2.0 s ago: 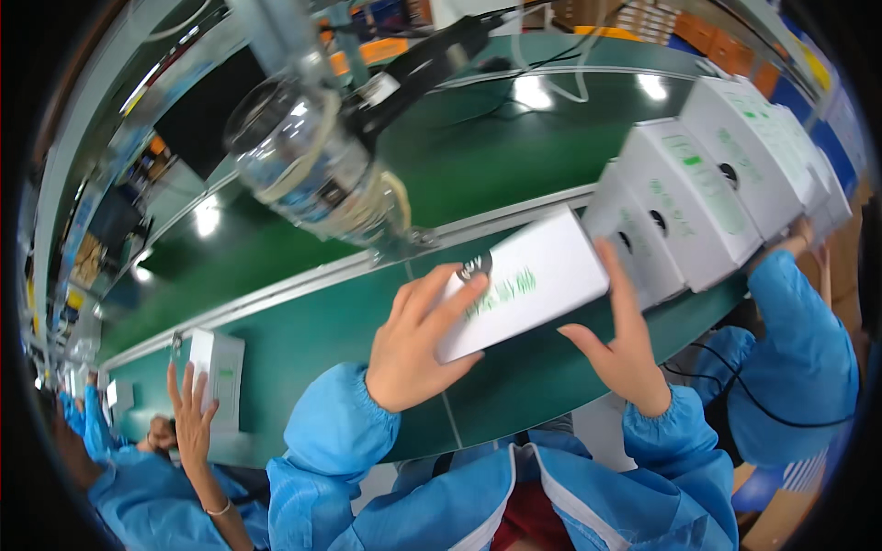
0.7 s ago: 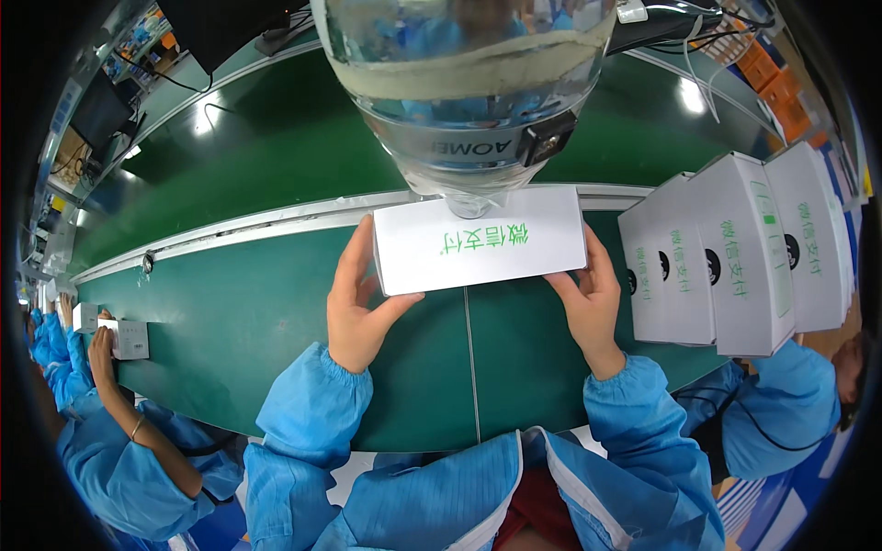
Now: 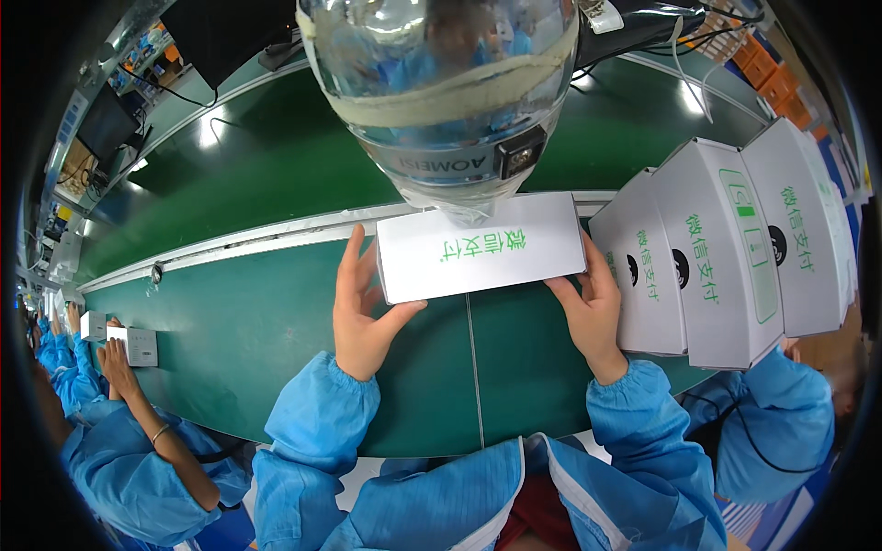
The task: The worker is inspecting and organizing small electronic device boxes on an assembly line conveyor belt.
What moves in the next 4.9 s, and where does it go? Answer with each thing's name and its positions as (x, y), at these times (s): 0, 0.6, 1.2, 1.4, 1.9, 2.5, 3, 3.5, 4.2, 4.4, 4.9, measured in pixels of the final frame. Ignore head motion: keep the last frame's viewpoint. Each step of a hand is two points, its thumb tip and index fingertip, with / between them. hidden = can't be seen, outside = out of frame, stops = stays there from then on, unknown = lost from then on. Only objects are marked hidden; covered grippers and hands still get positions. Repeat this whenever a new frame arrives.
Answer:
white box with green print: (481, 248) (476, 247) (471, 247) (470, 247) (467, 250) (464, 253) (245, 296) (120, 332) stops
white box with green print: (719, 253) (719, 253) (719, 253) (719, 253) (719, 253) (719, 253) (719, 253) (677, 245) (458, 262) (464, 233) (458, 255)

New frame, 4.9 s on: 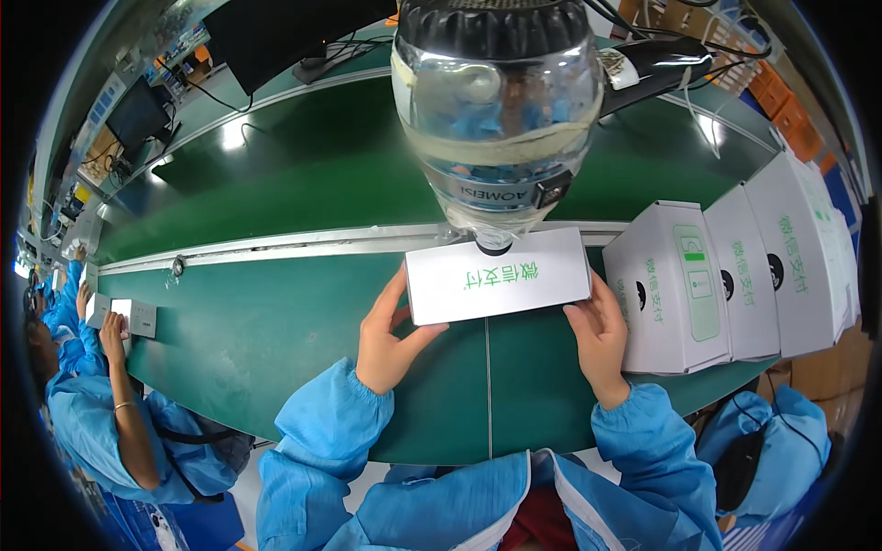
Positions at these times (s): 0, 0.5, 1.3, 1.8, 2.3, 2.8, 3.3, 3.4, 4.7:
white box with green print: (498, 277) (491, 267) (496, 266) (491, 265) (490, 269) (489, 267) (487, 266) (486, 266) (140, 317)
white box with green print: (667, 287) (667, 287) (667, 287) (667, 287) (667, 287) (667, 287) (667, 287) (667, 287) (689, 293)
left hand: (438, 324)/(409, 262) (444, 320)/(394, 249) (462, 307)/(403, 233) (450, 312)/(390, 240) (439, 319)/(384, 247) (438, 317)/(382, 246) (438, 316)/(383, 246) (437, 317)/(382, 247) (632, 346)/(613, 313)
right hand: (568, 309)/(582, 268) (569, 307)/(584, 263) (592, 293)/(604, 256) (568, 305)/(588, 260) (557, 316)/(580, 264) (556, 315)/(579, 262) (555, 313)/(577, 262) (553, 314)/(576, 262) (638, 377)/(668, 352)

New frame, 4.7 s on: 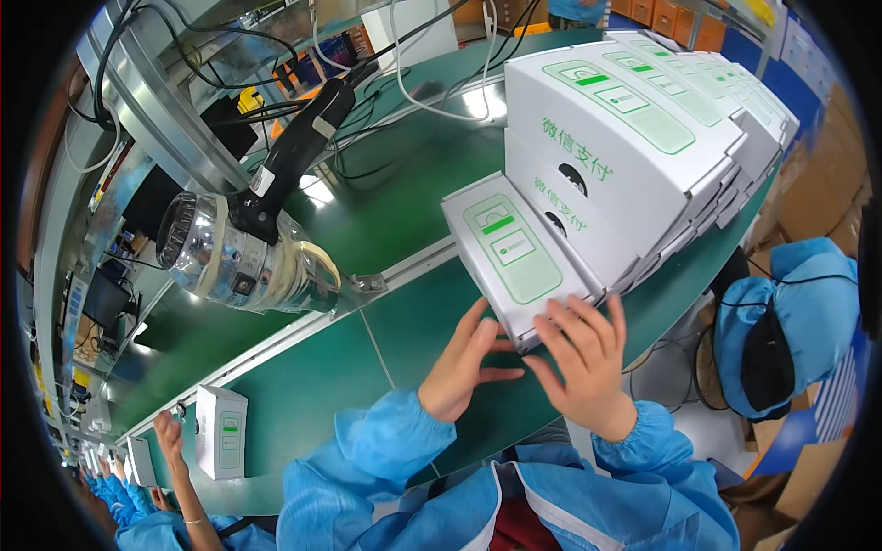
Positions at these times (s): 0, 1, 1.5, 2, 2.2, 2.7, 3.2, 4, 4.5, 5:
white box with green print: (517, 256) (352, 325) (344, 323) (337, 325) (353, 326) (331, 324) (327, 324) (320, 324) (235, 414) (147, 425)
white box with green print: hidden (517, 276) (517, 276) (517, 276) (517, 276) (517, 276) (517, 276) (517, 276) (515, 276) (455, 302)
left hand: (502, 332)/(497, 307) (351, 376)/(303, 332) (355, 376)/(292, 330) (359, 380)/(293, 333) unknown
right hand: (536, 356)/(539, 320) (435, 340)/(432, 290) (438, 333)/(435, 284) (441, 346)/(440, 285) (440, 345)/(439, 284) (437, 347)/(436, 282) (435, 348)/(435, 283) (425, 347)/(425, 280) (545, 363)/(544, 322) (431, 407)/(410, 369)

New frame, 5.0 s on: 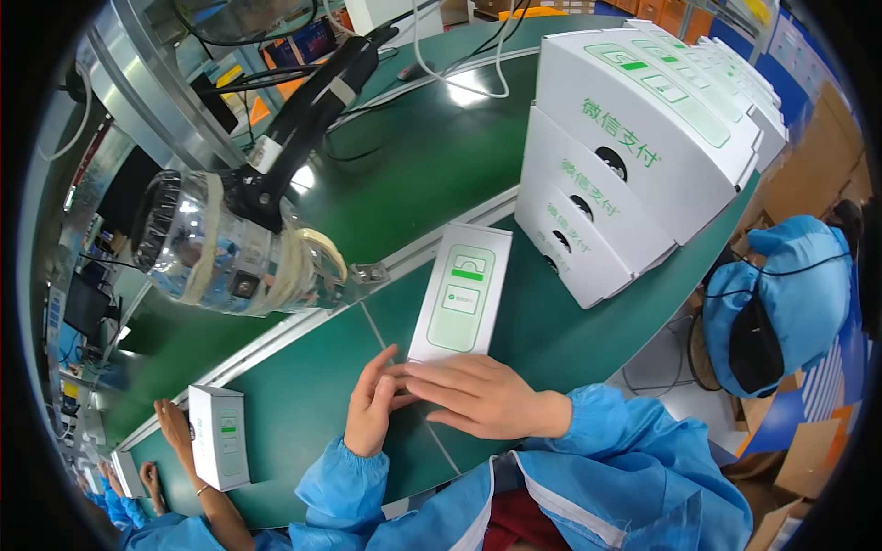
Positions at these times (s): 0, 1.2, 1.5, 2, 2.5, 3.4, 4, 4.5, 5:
white box with green print: (462, 295) (376, 319) (377, 316) (379, 314) (384, 314) (391, 311) (392, 342) (149, 458) (149, 458)
white box with green print: (641, 124) (641, 124) (641, 124) (641, 124) (641, 124) (641, 124) (641, 124) (641, 124) (574, 188)
left hand: (390, 378)/(394, 350) (350, 377)/(308, 348) (349, 376)/(311, 348) (347, 376)/(309, 349) (349, 377)/(310, 350) (350, 376)/(311, 349) (412, 432)/(395, 422) (428, 405)/(410, 365) (557, 287)/(523, 197)
right hand: (445, 403)/(425, 368) (440, 323)/(441, 263) (442, 318)/(440, 261) (441, 317)/(442, 261) (443, 317)/(445, 262) (443, 314)/(444, 260) (434, 349)/(432, 293) (697, 306)/(754, 233) (616, 336)/(663, 276)

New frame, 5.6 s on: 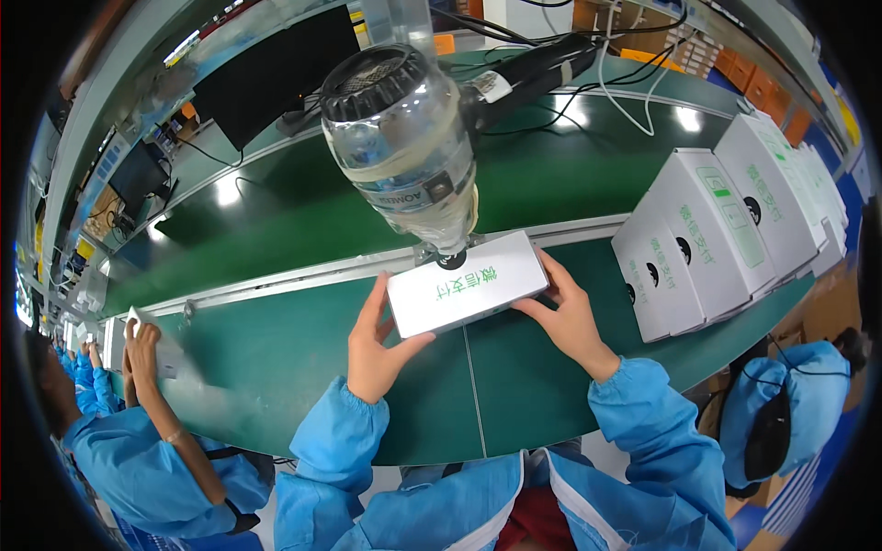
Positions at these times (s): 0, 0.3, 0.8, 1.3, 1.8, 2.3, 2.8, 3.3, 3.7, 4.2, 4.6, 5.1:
white box with green print: (467, 285) (466, 277) (464, 277) (465, 273) (471, 276) (461, 266) (475, 281) (463, 283) (153, 336) stops
white box with green print: (711, 229) (711, 229) (711, 229) (711, 229) (711, 229) (711, 229) (711, 229) (711, 229) (711, 229) (706, 227) (646, 245) (474, 287)
left hand: (432, 342)/(386, 276) (432, 328)/(387, 262) (435, 335)/(389, 269) (438, 335)/(380, 266) (437, 332)/(370, 262) unknown

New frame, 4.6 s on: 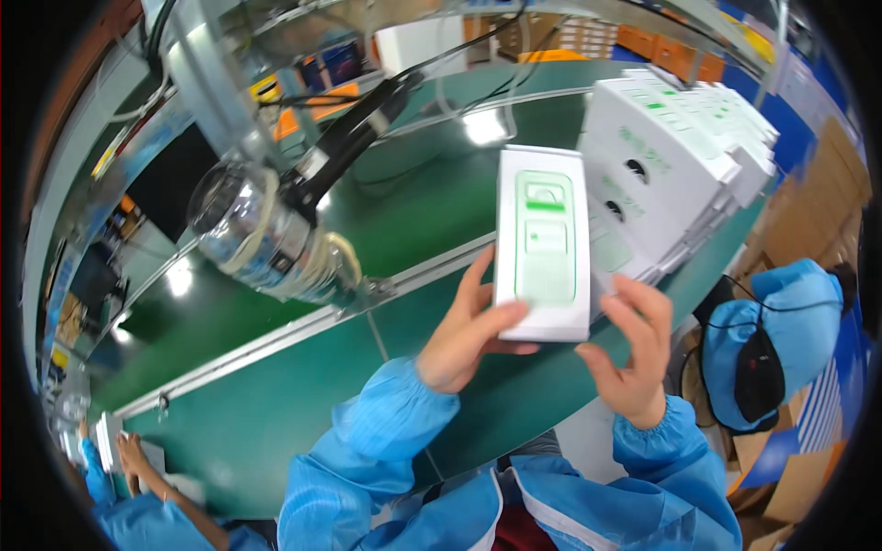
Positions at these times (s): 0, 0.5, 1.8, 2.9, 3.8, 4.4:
white box with green print: (543, 244) (389, 329) (371, 326) (363, 324) (358, 321) (328, 343)
left hand: (523, 310)/(491, 252) (367, 385)/(320, 341) (365, 380)/(301, 334) (366, 381)/(302, 335) (369, 379)/(305, 335) (424, 436)/(409, 426)
right hand: (572, 342)/(601, 289) (430, 341)/(439, 278) (438, 332)/(443, 276) unknown

